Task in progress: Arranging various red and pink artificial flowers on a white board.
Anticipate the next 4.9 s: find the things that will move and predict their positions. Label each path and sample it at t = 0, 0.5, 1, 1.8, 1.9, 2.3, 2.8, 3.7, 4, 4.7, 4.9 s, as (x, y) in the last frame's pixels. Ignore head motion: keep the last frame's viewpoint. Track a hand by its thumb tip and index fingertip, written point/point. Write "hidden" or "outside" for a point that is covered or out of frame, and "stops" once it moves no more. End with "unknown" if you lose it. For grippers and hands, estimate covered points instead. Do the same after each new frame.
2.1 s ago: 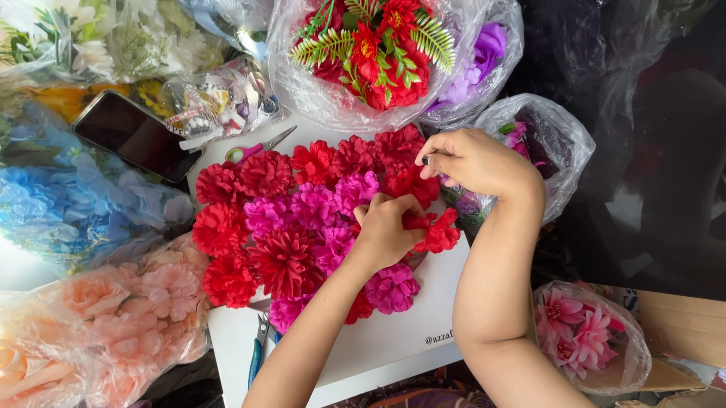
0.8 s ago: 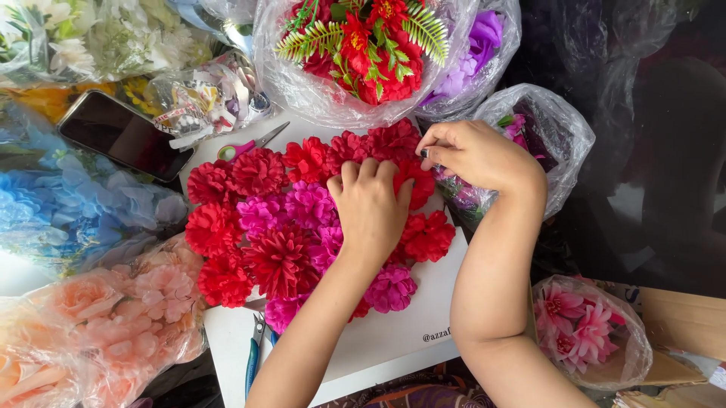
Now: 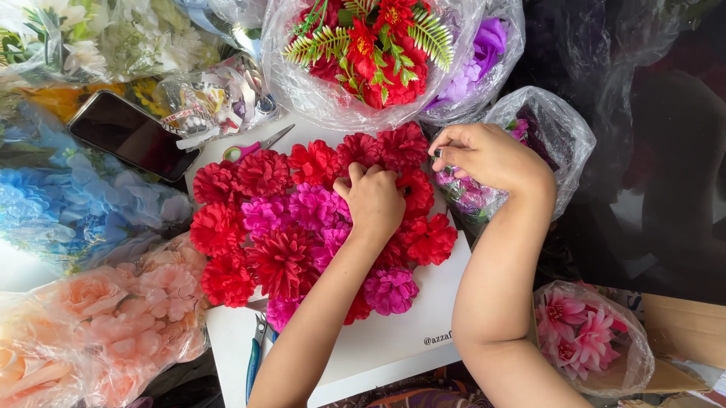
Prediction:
left hand: (391, 192)/(393, 185) (419, 202)/(400, 186) (386, 219)/(378, 176) (279, 284)/(268, 265) (296, 288)/(287, 273) (276, 317)/(245, 292) (238, 318)/(209, 298) (236, 300)/(235, 294) (235, 296)/(237, 281) (255, 295)/(235, 270) (262, 298)/(225, 275)
right hand: (445, 153)/(432, 155) (448, 153)/(436, 144) (443, 155)/(432, 146) (426, 163)/(416, 154) (425, 166)/(413, 154) (428, 168)/(415, 155) (417, 176)/(406, 161) (419, 176)/(412, 162) (417, 178)/(411, 162) (387, 205)/(375, 189) (384, 228)/(373, 217)

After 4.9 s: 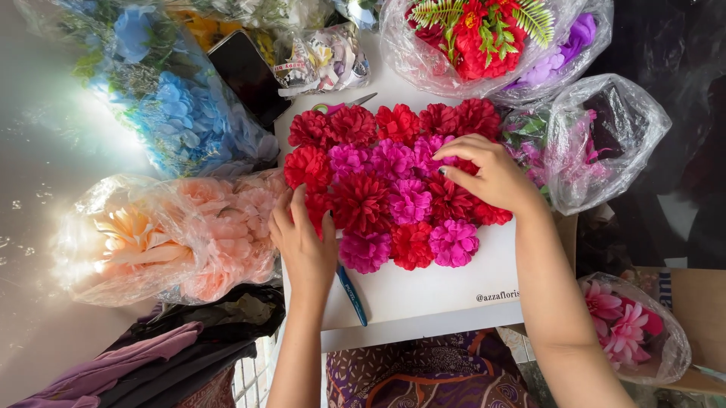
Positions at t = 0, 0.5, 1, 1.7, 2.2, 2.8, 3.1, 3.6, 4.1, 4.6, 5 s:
magenta artificial flower: (410, 201) (415, 202) (408, 196) (396, 233) (418, 246) (418, 244) (412, 242) stops
bright red artificial flower: (412, 245) (412, 245) (412, 245) (425, 240) (441, 170) (441, 171) (437, 174) (416, 194) stops
left hand: (326, 216)/(302, 187) (404, 204)/(404, 195) (399, 192)/(393, 183) (385, 237)/(391, 208) (400, 248)/(417, 219) (401, 243)/(411, 221) (415, 201)/(403, 185) (391, 197)/(402, 187) (385, 199)/(393, 194) (385, 199)/(392, 192) (387, 190)/(394, 188)
right hand: (443, 169)/(435, 158) (448, 199)/(444, 157) (437, 197)/(433, 183) (426, 224)/(421, 217) (452, 164)/(459, 168) (449, 161)/(455, 168) (444, 168)/(451, 161) (443, 199)/(436, 175) (457, 195)/(454, 195) (457, 195)/(454, 195) (453, 191)/(447, 184)

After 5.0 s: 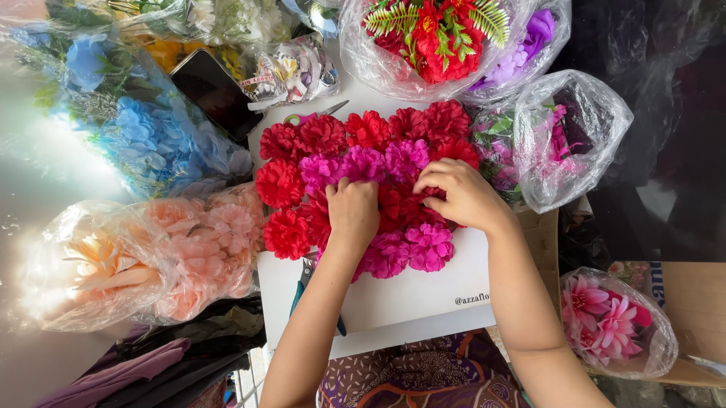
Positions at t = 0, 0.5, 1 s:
left hand: (363, 202)/(370, 200) (384, 215)/(380, 217) (376, 199)/(379, 182)
right hand: (426, 200)/(419, 194) (439, 166)/(410, 152) (434, 191)/(397, 178)

